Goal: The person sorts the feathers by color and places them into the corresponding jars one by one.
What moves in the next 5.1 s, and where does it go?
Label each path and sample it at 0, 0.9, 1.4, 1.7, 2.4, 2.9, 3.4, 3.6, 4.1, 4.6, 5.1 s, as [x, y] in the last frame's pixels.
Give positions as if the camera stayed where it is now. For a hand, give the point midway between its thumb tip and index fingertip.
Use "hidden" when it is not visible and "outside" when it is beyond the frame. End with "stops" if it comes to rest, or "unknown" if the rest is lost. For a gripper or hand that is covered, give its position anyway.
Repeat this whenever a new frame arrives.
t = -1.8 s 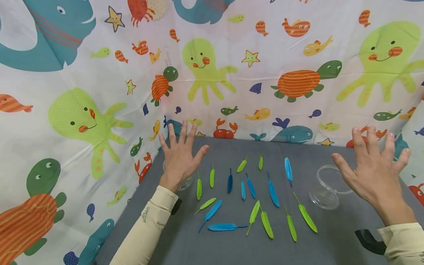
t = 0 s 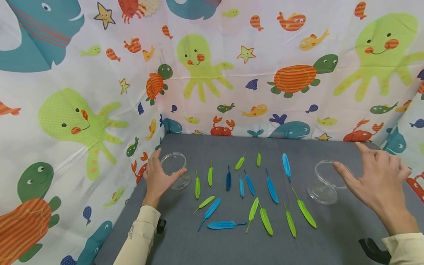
large green feather: [305, 212] [305, 212] [305, 212] [305, 212] [302, 205] [300, 203] [296, 193] [290, 185] [279, 179] [267, 171] [240, 161]
left hand: [175, 158] [174, 167] [174, 166] [175, 167] [175, 167] [175, 168] [175, 168] [175, 169] [176, 169] [181, 173] [181, 173]
right hand: [346, 152] [331, 172] [305, 197] [299, 203] [297, 202] [298, 202] [293, 193] [287, 187] [277, 177] [265, 167] [239, 158]

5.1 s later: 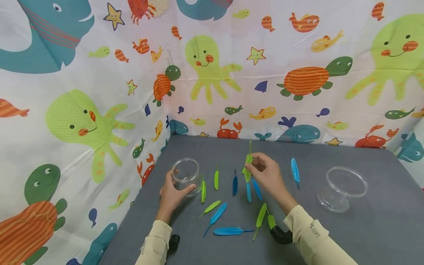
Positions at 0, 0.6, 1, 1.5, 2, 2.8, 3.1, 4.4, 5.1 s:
large green feather: [248, 166] [223, 161] [206, 156] [191, 157] [182, 159] [180, 161] [181, 182] stops
right hand: [247, 162] [223, 156] [207, 153] [192, 155] [184, 158] [182, 158] [182, 159] [252, 147] [268, 157]

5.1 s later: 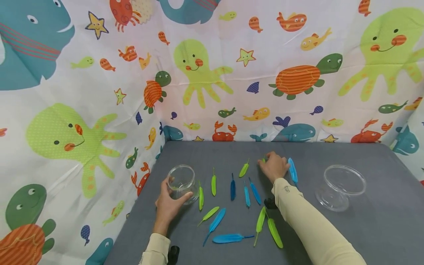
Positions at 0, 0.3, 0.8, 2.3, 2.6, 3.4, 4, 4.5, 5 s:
small green feather: [263, 160] [263, 160] [263, 161] [233, 151] [219, 152] [187, 159] [184, 163] [184, 187] [184, 187]
right hand: [264, 158] [264, 159] [265, 162] [234, 150] [220, 151] [188, 158] [185, 163] [183, 167] [193, 164]

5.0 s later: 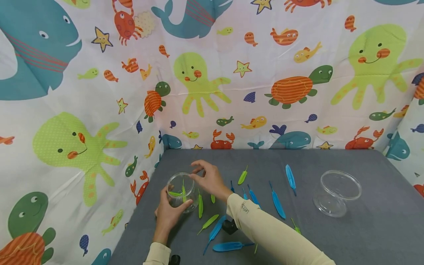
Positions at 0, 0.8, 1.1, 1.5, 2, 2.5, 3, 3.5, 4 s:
short green feather: [242, 177] [242, 177] [242, 177] [243, 175] [243, 174] [242, 172] [240, 171] [244, 170] [235, 164]
right hand: [192, 170] [232, 166] [242, 168] [244, 171] [245, 174] [242, 175] [244, 176] [246, 171] [236, 166]

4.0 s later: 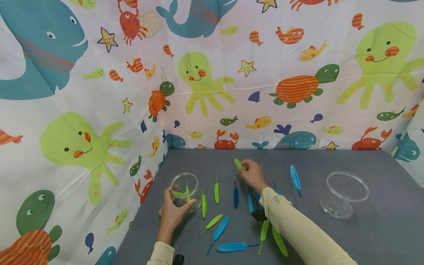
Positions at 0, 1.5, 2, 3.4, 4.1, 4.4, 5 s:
short green feather: [239, 164] [196, 168] [192, 172] [196, 205] stops
right hand: [240, 166] [198, 172] [192, 176] [208, 170] [216, 183] [217, 186] [215, 187]

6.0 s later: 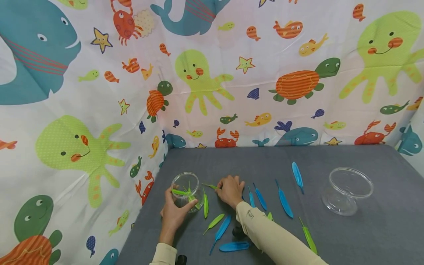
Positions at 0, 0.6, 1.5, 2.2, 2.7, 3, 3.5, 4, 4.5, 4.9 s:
slender green feather: [215, 188] [220, 178] [208, 168] [197, 170] [193, 175] [191, 197] stops
right hand: [218, 190] [222, 179] [208, 169] [196, 169] [193, 175] [194, 176] [196, 174] [203, 171] [205, 186] [206, 196]

